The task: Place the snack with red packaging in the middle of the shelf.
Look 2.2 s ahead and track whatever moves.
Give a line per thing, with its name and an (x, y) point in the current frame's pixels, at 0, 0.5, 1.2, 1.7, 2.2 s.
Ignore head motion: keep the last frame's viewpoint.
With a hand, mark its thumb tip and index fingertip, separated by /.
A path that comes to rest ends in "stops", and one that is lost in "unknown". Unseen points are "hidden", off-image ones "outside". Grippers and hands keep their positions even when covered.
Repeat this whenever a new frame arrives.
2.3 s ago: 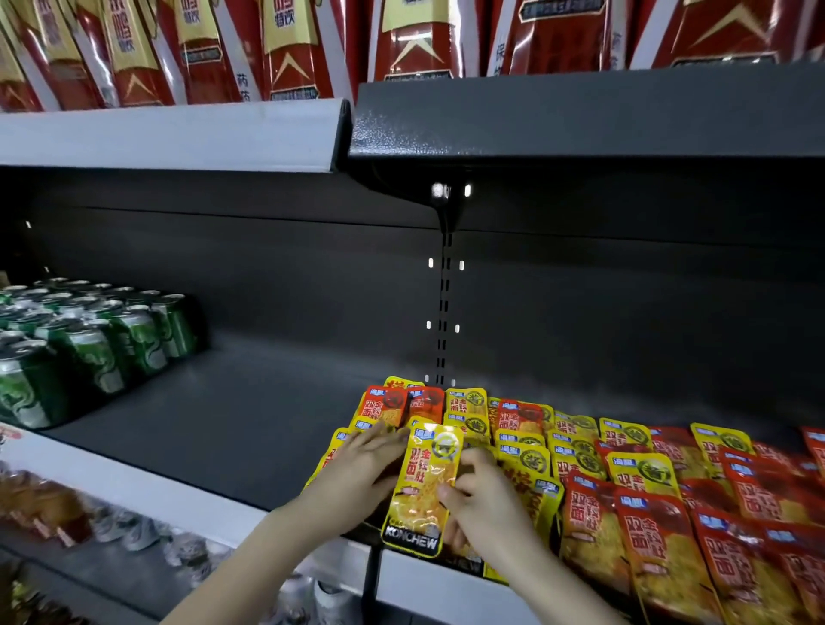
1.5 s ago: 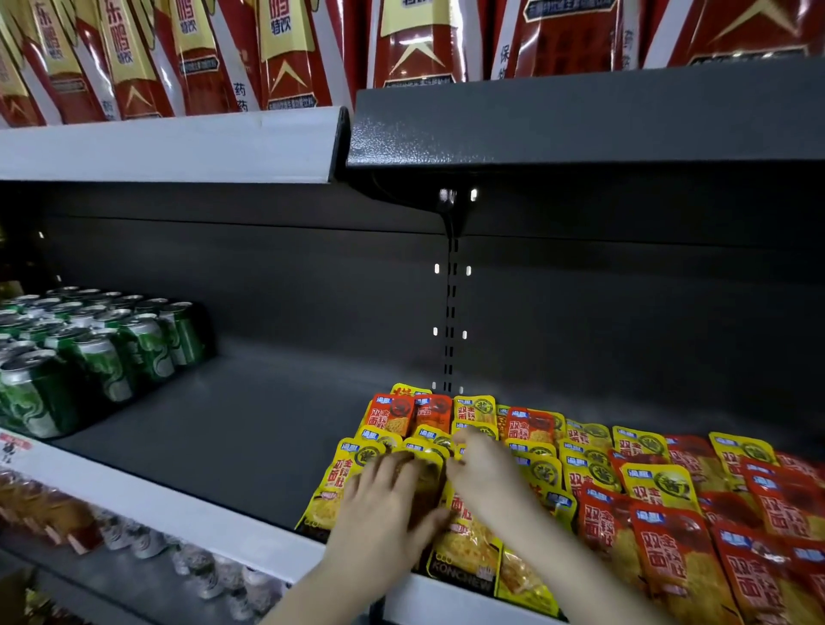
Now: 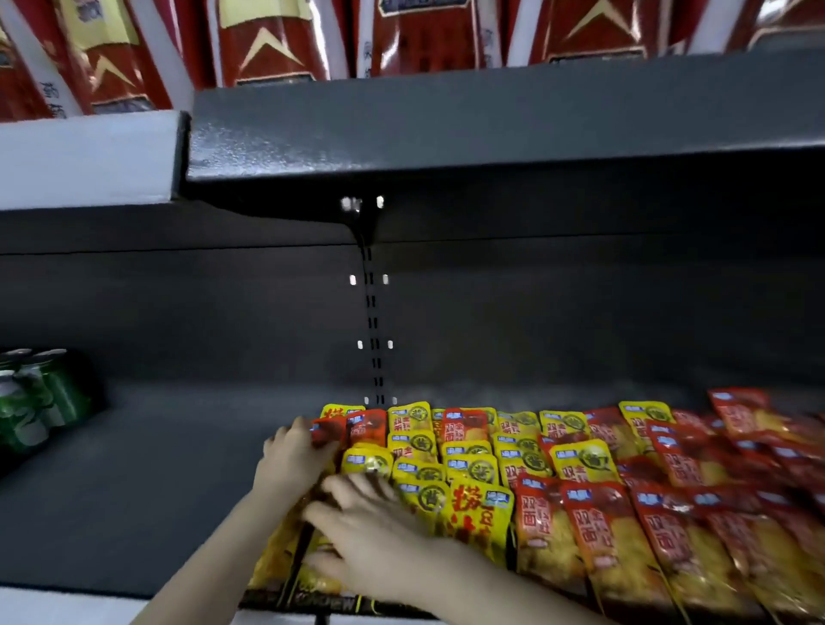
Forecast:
red snack packet: (327, 432) (334, 406) (508, 371) (672, 398) (647, 408)
left hand: (334, 438)/(310, 429) (350, 414)/(317, 409) (533, 366)/(491, 327) (593, 454)/(578, 432) (564, 422)/(581, 420)

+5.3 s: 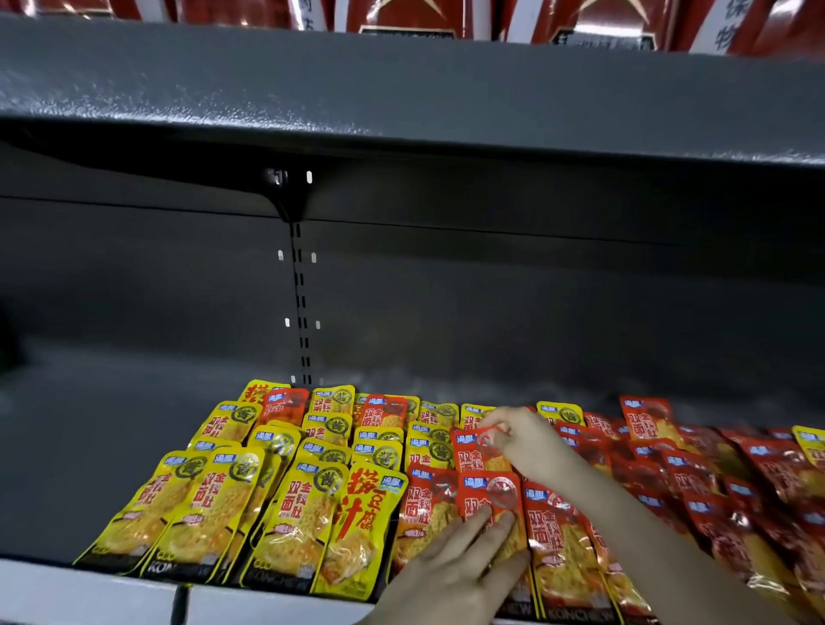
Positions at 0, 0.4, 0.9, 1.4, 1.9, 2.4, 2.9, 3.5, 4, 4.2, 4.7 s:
yellow snack packet: (476, 416) (476, 416) (476, 416) (476, 416) (476, 416) (477, 411) (495, 381) (437, 366) (338, 360) stops
red snack packet: (284, 406) (284, 406) (284, 406) (284, 406) (284, 406) (284, 406) (284, 406) (284, 406) (284, 406) (289, 404) (277, 387)
right hand: (491, 425)/(477, 423) (483, 418)/(484, 435) (498, 415)/(489, 411) (505, 423)/(497, 429) (494, 408)/(497, 417) (497, 410)/(495, 410) (528, 364)/(514, 345) (478, 346)/(474, 336) (380, 345)/(372, 340) (370, 346)/(363, 340) (375, 345)/(363, 345)

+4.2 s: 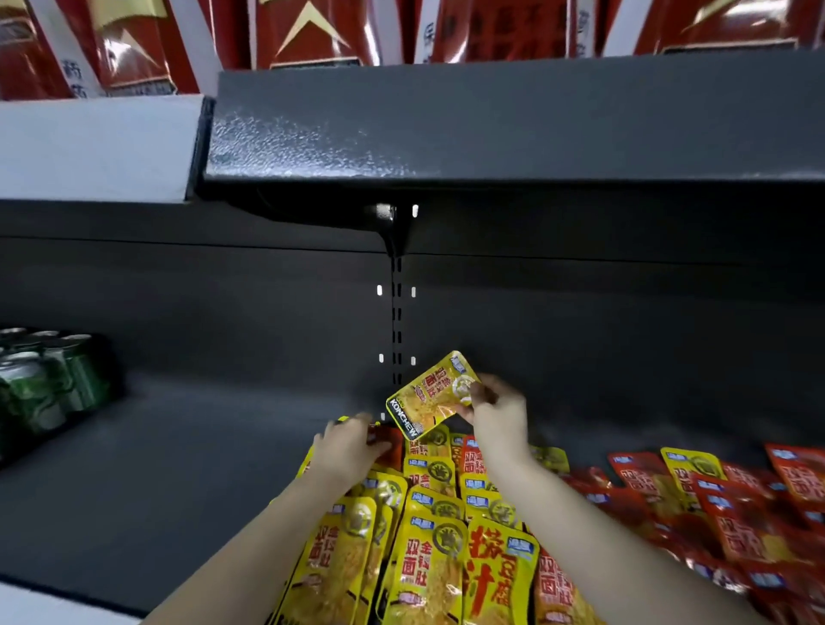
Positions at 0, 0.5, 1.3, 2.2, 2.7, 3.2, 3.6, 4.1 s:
yellow snack packet: (432, 394) (432, 396) (394, 442) (387, 449) stops
red snack packet: (387, 446) (377, 428) (356, 400) (537, 406) (632, 419) (617, 425) (614, 426) (636, 416)
left hand: (386, 437)/(376, 415) (361, 395)/(370, 385) (338, 360)/(344, 354) (518, 365)/(530, 353) (581, 466)/(558, 453) (567, 465)/(569, 453) (574, 469)/(564, 452) (583, 444)/(563, 424)
right hand: (473, 385)/(465, 378) (474, 382)/(463, 383) (408, 413)/(402, 413) (536, 377)/(534, 381) (642, 399)/(642, 396) (628, 411)/(624, 409) (628, 411)/(623, 412) (641, 398)/(641, 406)

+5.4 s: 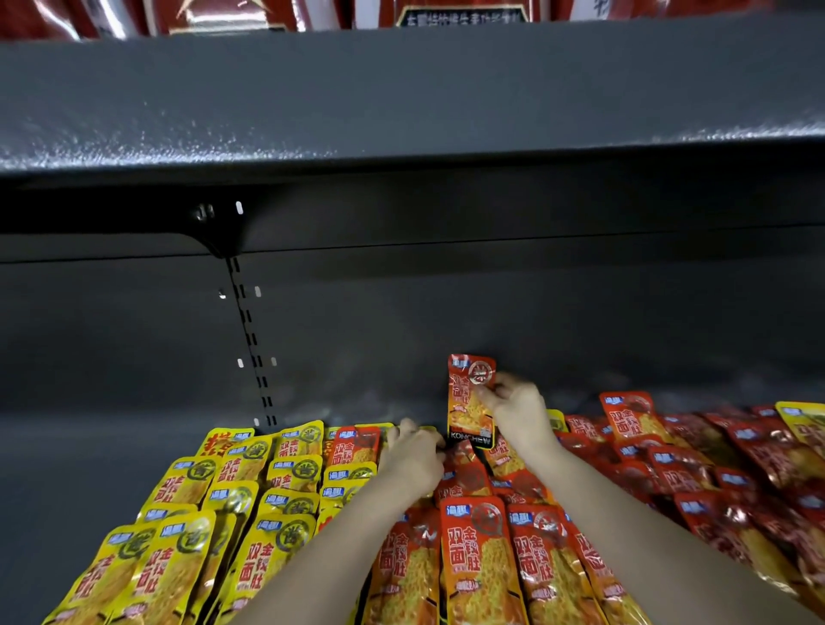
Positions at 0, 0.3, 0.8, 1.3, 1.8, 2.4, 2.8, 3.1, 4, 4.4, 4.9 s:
red snack packet: (470, 399) (471, 399) (483, 397) (464, 416) (465, 435) (459, 442) stops
red snack packet: (480, 563) (480, 563) (480, 563) (480, 563) (480, 563) (480, 563) (480, 563) (480, 563) (477, 597) (472, 593) (469, 594)
left hand: (440, 445)/(441, 433) (438, 445)/(435, 437) (436, 433)/(444, 430) (430, 422)/(443, 426) (439, 422)/(448, 420) (420, 444)/(445, 434) (424, 445)/(435, 436) (456, 461)/(441, 462) (492, 500)/(454, 433) (479, 486)/(446, 436) (460, 475)/(442, 441)
right hand: (474, 386)/(480, 379) (477, 385)/(484, 392) (490, 384)/(497, 373) (464, 413)/(470, 411) (487, 424)/(475, 407) (475, 442)/(475, 438) (487, 424)/(485, 426) (474, 461)/(475, 440) (496, 519)/(482, 449) (491, 524)/(482, 460) (480, 559)/(475, 496)

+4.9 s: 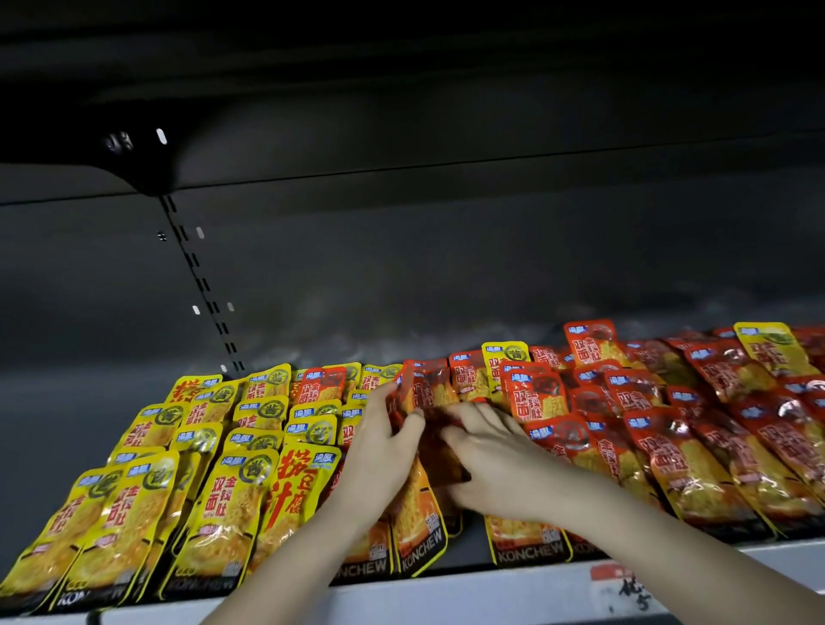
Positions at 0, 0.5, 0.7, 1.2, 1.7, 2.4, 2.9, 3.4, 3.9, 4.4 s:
red snack packet: (418, 509) (402, 515) (398, 516) (428, 523) (435, 520) (419, 485) (427, 479) (434, 462) (424, 512) (427, 497)
red and orange snack packet: hidden hidden (432, 436) (462, 411) (502, 409) (472, 408) (455, 413) hidden hidden hidden
left hand: (417, 405)/(401, 375) (409, 400)/(403, 383) (401, 399)/(400, 394) (447, 415)/(422, 381) (461, 416)/(434, 383) (446, 506)/(446, 520) (453, 530)/(454, 489) (448, 482)/(450, 423) (428, 372)/(427, 348) (427, 380)/(438, 362)
right hand: (434, 479)/(434, 425) (446, 509)/(454, 506) (433, 438)/(453, 462) (460, 415)/(457, 360) (504, 422)/(500, 363) (467, 421)/(455, 360) (466, 416)/(439, 375) (515, 454)/(484, 382) (419, 572)/(409, 550) (419, 562)/(409, 486)

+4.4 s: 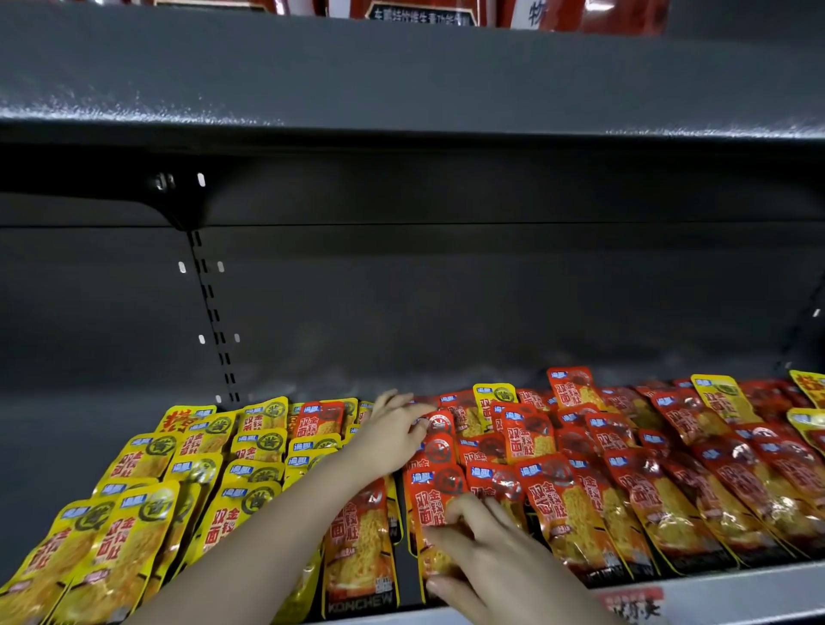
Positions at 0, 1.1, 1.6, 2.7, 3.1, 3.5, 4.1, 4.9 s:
left hand: (425, 417)/(434, 400) (391, 409)/(401, 403) (406, 404)/(403, 406) (440, 550)/(427, 443) (436, 558)/(441, 447) (407, 466)/(404, 439) (400, 444)/(403, 429) (463, 510)/(438, 450)
right hand: (432, 589)/(413, 518) (421, 489)/(412, 471) (427, 416)/(432, 398) (428, 474)/(422, 430) (439, 585)/(435, 460) (444, 444)/(446, 425) (447, 428)/(443, 426) (452, 427)/(456, 433)

